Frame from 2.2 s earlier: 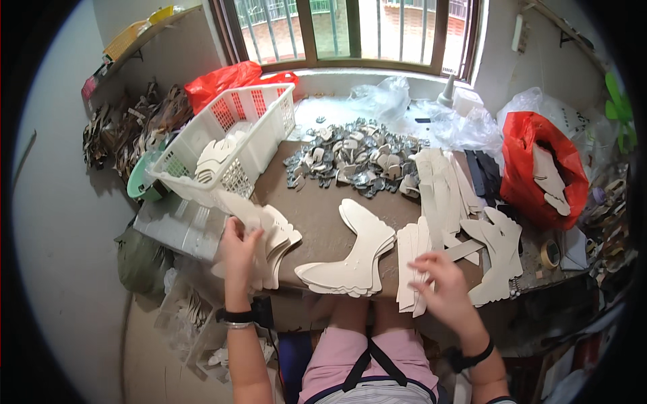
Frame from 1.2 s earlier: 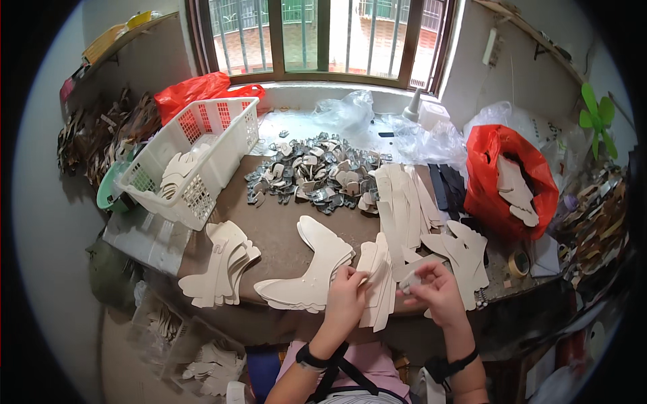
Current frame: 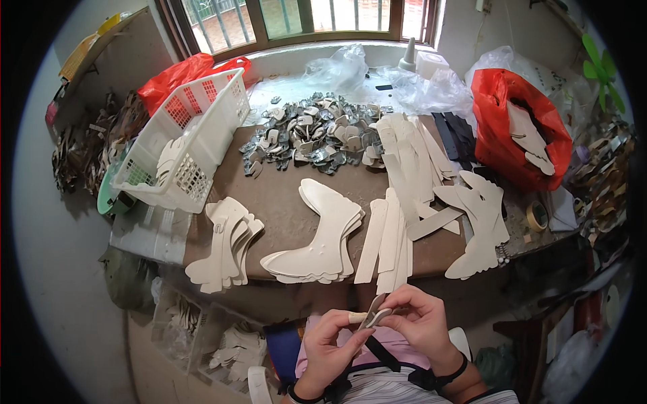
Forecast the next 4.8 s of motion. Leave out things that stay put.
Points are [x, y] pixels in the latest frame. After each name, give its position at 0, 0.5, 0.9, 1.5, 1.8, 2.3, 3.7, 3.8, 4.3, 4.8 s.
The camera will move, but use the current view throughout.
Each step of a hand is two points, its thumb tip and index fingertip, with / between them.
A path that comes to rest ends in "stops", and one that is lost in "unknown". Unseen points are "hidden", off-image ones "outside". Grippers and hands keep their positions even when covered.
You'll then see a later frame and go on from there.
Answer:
cream-covered metal buckle: [379, 317] [370, 321] [355, 333] [358, 336] [362, 334] [356, 336] [376, 327] [375, 322] [365, 312] [382, 299]
cream leather strap: [371, 311] [371, 315] [359, 330] [389, 316] [384, 321] [366, 334] [366, 332] [363, 326] [358, 327] [376, 317]
left hand: [370, 333]/[364, 317] [364, 332]/[356, 319] [358, 339]/[359, 326] [341, 332]/[357, 323] [339, 336]/[354, 328] [359, 342]/[356, 333] [367, 335]/[360, 326] [367, 334]/[351, 319] [359, 327]/[355, 318] [373, 312]/[368, 307]
right hand: [381, 320]/[382, 304] [374, 326]/[372, 311] [366, 338]/[366, 332] [367, 339]/[373, 333] [366, 336]/[378, 320] [366, 336]/[375, 326] [373, 331]/[380, 320] [372, 328]/[379, 318] [366, 325]/[368, 310] [379, 311]/[387, 300]

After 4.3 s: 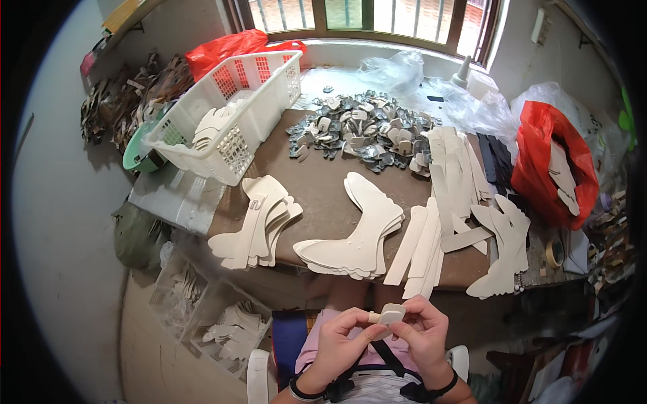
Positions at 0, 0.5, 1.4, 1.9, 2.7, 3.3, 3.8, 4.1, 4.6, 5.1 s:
cream-covered metal buckle: [392, 314] [409, 304] [433, 299] [451, 300] [565, 269] [564, 214] [565, 206] [577, 204] [570, 192] hidden
cream leather strap: [382, 327] [400, 320] [419, 311] [430, 313] [569, 289] hidden hidden hidden hidden hidden
cream leather shoe upper: [363, 234] [363, 234] [317, 213] [384, 221] [518, 244] [501, 233] [513, 240] [515, 239] stops
cream leather shoe upper: hidden hidden hidden hidden [565, 176] [565, 176] [566, 178] [575, 181] [567, 160] [547, 165]
left hand: [383, 328]/[380, 319] [398, 315]/[394, 309] [325, 230]/[322, 216] [385, 260]/[361, 228] [482, 285]/[492, 257] [468, 267]/[476, 242] [486, 277]/[496, 256] [485, 278]/[496, 257] [490, 280]/[500, 262] [486, 288]/[499, 273]
right hand: [391, 326]/[397, 313] [405, 315]/[414, 305] [428, 308]/[437, 300] [449, 307]/[453, 297] [568, 251]/[564, 246] [568, 197]/[565, 197] [562, 194]/[563, 195] [578, 191]/[579, 190] [575, 177]/[570, 173] [561, 189]/[565, 190]

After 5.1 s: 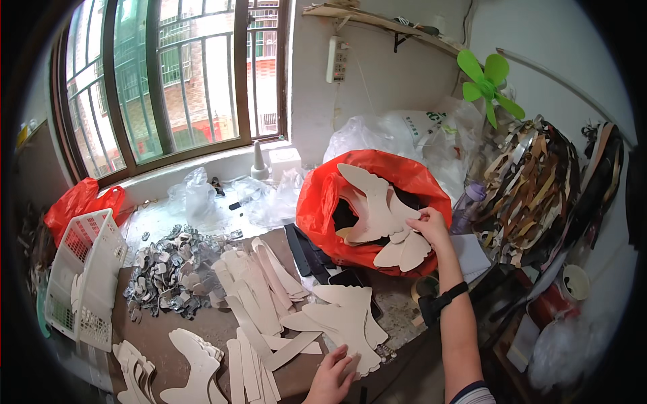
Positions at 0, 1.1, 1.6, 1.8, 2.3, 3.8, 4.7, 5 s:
cream-covered metal buckle: hidden hidden [470, 231] [509, 241] [474, 322] hidden hidden hidden
cream leather strap: hidden hidden hidden [496, 274] [463, 345] hidden hidden [449, 245]
cream leather shoe upper: hidden [418, 247] [460, 217] [476, 231] [424, 347] [439, 195] stops
left hand: [351, 372]/[356, 356] [354, 374]/[359, 358] [354, 374]/[358, 358] [353, 375]/[357, 360] [344, 391]/[346, 375] [332, 388]/[336, 381] stops
right hand: [409, 221]/[417, 216] [431, 255]/[424, 239] [477, 213]/[474, 216] [521, 219]/[515, 219] [474, 297]/[470, 291] [391, 239]/[397, 216] [379, 245]/[378, 227] [402, 234]/[395, 226]

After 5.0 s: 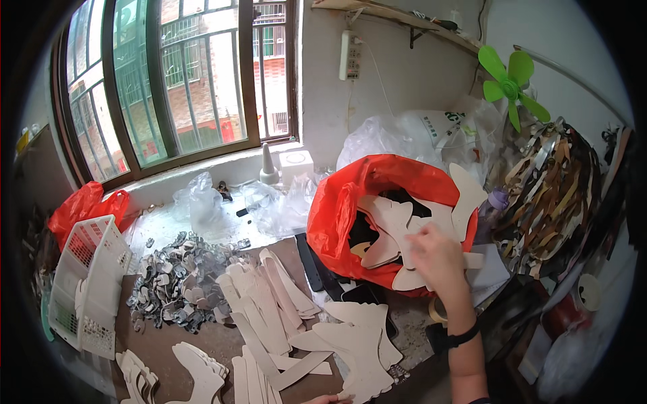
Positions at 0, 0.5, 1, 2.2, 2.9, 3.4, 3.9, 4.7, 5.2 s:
cream-covered metal buckle: hidden hidden hidden [458, 235] [519, 235] [499, 303] [405, 372] outside [392, 403]
cream leather strap: [471, 261] hidden hidden hidden [495, 260] [459, 340] [406, 389] hidden hidden
cream leather shoe upper: hidden hidden [401, 216] [426, 224] [493, 214] [425, 326] [346, 398] outside [368, 402]
left hand: outside/[347, 396] outside/[348, 399] outside/[350, 397] [337, 403]/[343, 397] [340, 403]/[347, 395] [321, 403]/[337, 391] [257, 398]/[314, 391] outside outside/[363, 395]
right hand: [421, 248]/[414, 239] [397, 264]/[392, 243] [408, 226]/[408, 222] [467, 214]/[472, 212] [531, 213]/[529, 213] [498, 262]/[491, 256] [387, 346]/[387, 340] [398, 394]/[395, 377] [383, 389]/[385, 371]

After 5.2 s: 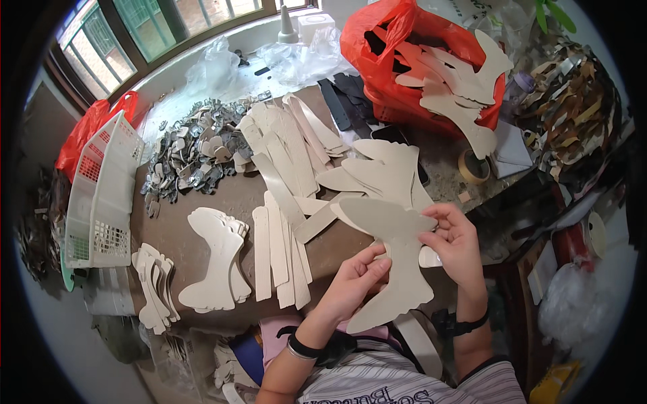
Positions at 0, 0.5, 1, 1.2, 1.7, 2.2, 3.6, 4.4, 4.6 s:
cream-covered metal buckle: [429, 257] [454, 239] [472, 226] [442, 198] [349, 299] [280, 308] [290, 346] [293, 350] [288, 356]
cream leather strap: hidden [466, 264] [464, 242] [444, 255] [375, 295] [283, 330] [283, 351] hidden hidden
cream leather shoe upper: [402, 255] [402, 251] [374, 250] [362, 251] [330, 273] [261, 300] [261, 320] [269, 336] [265, 337]
cream leather shoe upper: hidden [498, 257] [455, 227] [385, 200] stops
left hand: [387, 262]/[395, 249] [386, 245]/[391, 239] [363, 261]/[364, 246] [356, 264]/[357, 251] [328, 290]/[331, 276] [269, 321]/[262, 309] [269, 340]/[242, 327] [279, 354]/[255, 344] [272, 357]/[254, 341]
right hand: [419, 237]/[422, 212] [500, 225]/[504, 206] [470, 202]/[474, 182] [444, 182]/[449, 163] [355, 310]/[354, 282] [288, 316]/[289, 299] [296, 344]/[299, 338] [294, 348]/[298, 347] [292, 350]/[294, 348]

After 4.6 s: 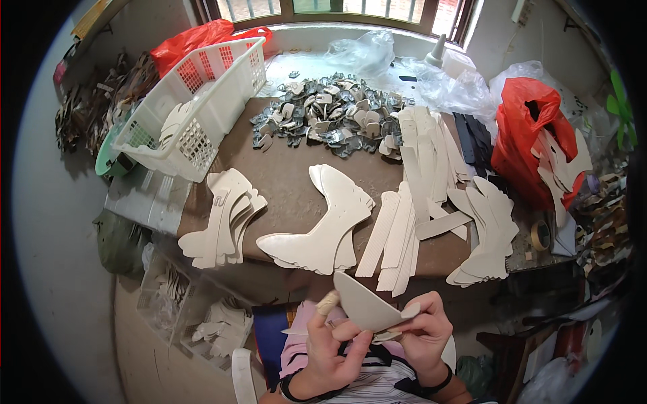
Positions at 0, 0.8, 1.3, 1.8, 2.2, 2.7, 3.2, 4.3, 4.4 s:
cream-covered metal buckle: [387, 335] hidden hidden hidden hidden hidden [219, 198] [227, 195] [227, 195]
cream leather strap: hidden hidden hidden hidden hidden hidden [213, 213] [215, 228] [215, 228]
cream leather shoe upper: [370, 311] [365, 345] [358, 367] [365, 357] [363, 353] [301, 285] [214, 206] [219, 218] [219, 218]
cream-covered metal buckle: hidden hidden hidden hidden hidden hidden [393, 141] [408, 289] [406, 290]
cream leather strap: hidden [375, 234] [375, 234] [375, 234] [375, 234] [375, 234] [375, 234] [396, 285] [395, 286]
left hand: [369, 333]/[363, 312] [367, 348]/[362, 333] [368, 362]/[367, 339] [356, 374]/[352, 368] [352, 367]/[352, 363] [293, 308]/[283, 299] [246, 213]/[220, 193] [381, 305]/[382, 289] [380, 308]/[381, 292]
right hand: [384, 332]/[395, 329] [377, 344]/[380, 339] [381, 360]/[376, 357] [375, 372]/[375, 361] [368, 369]/[369, 355] [355, 320]/[350, 299] [403, 149]/[397, 136] [411, 289]/[411, 282] [409, 292]/[410, 284]

